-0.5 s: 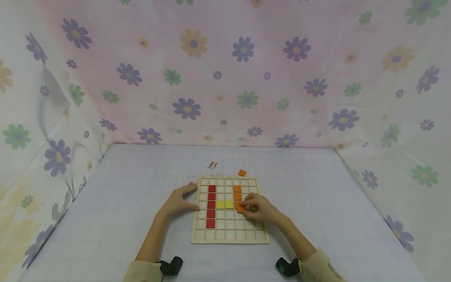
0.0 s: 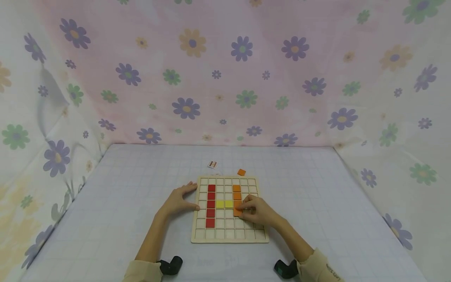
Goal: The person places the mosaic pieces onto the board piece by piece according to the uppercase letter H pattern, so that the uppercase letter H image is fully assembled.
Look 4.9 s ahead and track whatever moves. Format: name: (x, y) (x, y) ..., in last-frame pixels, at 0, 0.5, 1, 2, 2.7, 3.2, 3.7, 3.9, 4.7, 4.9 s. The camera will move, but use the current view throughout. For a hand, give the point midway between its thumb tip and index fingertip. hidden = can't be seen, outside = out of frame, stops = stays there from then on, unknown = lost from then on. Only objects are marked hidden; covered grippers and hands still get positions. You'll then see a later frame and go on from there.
right hand: (242, 214) (241, 214) (240, 215) (246, 174) (251, 174) (248, 172) (248, 170) (249, 171) (253, 172) (255, 172)

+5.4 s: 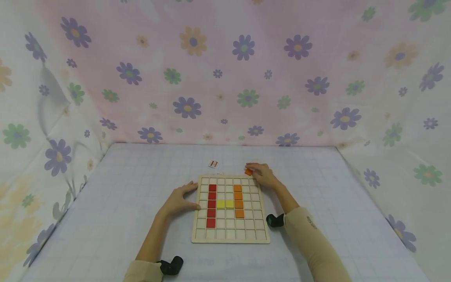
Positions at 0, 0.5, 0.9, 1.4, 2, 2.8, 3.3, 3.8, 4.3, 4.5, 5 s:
orange square mosaic tile: (249, 172) (250, 173) (260, 175) (267, 177) (261, 183) (241, 218) (242, 223) stops
right hand: (254, 170) (255, 174) (264, 176) (271, 179) (265, 186) (244, 219) (243, 225) stops

